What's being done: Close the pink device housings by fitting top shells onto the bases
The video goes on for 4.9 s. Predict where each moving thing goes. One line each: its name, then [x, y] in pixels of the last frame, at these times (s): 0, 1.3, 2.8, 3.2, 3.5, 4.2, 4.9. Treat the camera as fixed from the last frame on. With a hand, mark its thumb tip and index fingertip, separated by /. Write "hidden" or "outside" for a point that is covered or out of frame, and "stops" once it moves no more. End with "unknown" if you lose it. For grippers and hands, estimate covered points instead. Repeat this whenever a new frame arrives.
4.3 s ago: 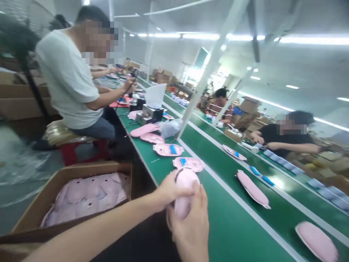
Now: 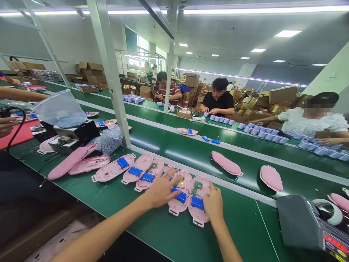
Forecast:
pink base with battery and circuit board: [200, 202] [203, 200] [208, 208] [198, 214] stops
pink base with battery and circuit board: [180, 192] [178, 186] [177, 179] stops
pink top shell: hidden hidden hidden [216, 216] [222, 225] [199, 197] [206, 203]
left hand: [178, 191]/[181, 178] [174, 209]/[186, 197] [205, 203]/[200, 206] [193, 195]/[196, 198] [194, 196]/[196, 198] [191, 193]/[190, 180] [198, 196]/[194, 194]
right hand: [210, 196]/[210, 183] [214, 198]/[211, 182] outside [205, 202]/[200, 187] [225, 208]/[224, 210] [203, 186]/[201, 188] outside

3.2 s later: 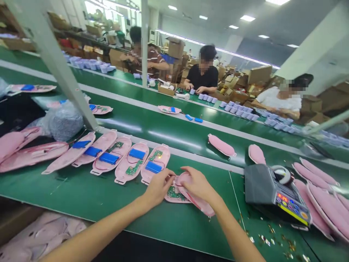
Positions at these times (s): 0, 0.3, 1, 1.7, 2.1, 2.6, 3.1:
pink top shell: [194, 192] [201, 200] [185, 176] [176, 181] [174, 181] [180, 182] [187, 183]
left hand: [172, 177]/[175, 179] [173, 178]/[175, 180] [170, 176]/[169, 163] [177, 178]/[174, 176] [180, 181]/[176, 175] [174, 179]/[177, 173] [171, 181]/[175, 174]
right hand: [184, 181]/[180, 168] [202, 184]/[201, 185] [182, 169]/[180, 170] [287, 222]/[270, 219] [293, 218]/[282, 218] [175, 174]/[175, 179] [175, 177]/[180, 173]

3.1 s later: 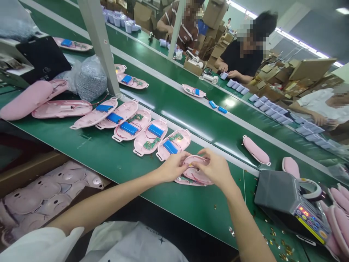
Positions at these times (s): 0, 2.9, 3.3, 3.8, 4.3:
pink base with battery and circuit board: [174, 144] [198, 191] [195, 187] stops
pink top shell: [196, 169] [210, 115] stops
pink top shell: hidden outside [215, 191] [217, 182] [199, 174]
left hand: [189, 164]/[193, 159] [202, 186]/[195, 185] [195, 170]/[193, 172] [192, 168]/[198, 169] [190, 166]/[194, 162]
right hand: [193, 161]/[197, 158] outside [217, 177]/[207, 174] [206, 163]/[200, 164] [199, 162]/[196, 162]

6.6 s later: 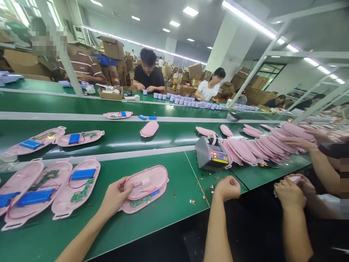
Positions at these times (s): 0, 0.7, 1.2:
right hand: [281, 170]/[276, 170] [223, 168]/[215, 171] [174, 171]/[172, 172]

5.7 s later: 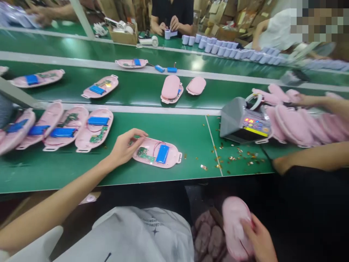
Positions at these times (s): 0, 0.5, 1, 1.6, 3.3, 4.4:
pink top shell: hidden [165, 142] [176, 133] [167, 139] [162, 138] [167, 137]
left hand: [144, 139]/[144, 141] [125, 143]/[127, 145] [127, 145]/[128, 147] [130, 141]/[127, 136] [143, 135]/[146, 133] [138, 137]/[142, 133]

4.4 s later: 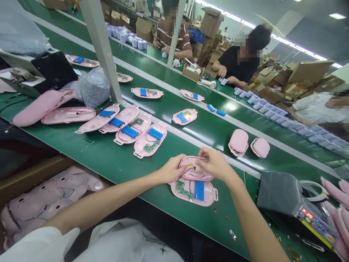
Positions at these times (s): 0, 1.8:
pink top shell: [196, 168] [225, 126]

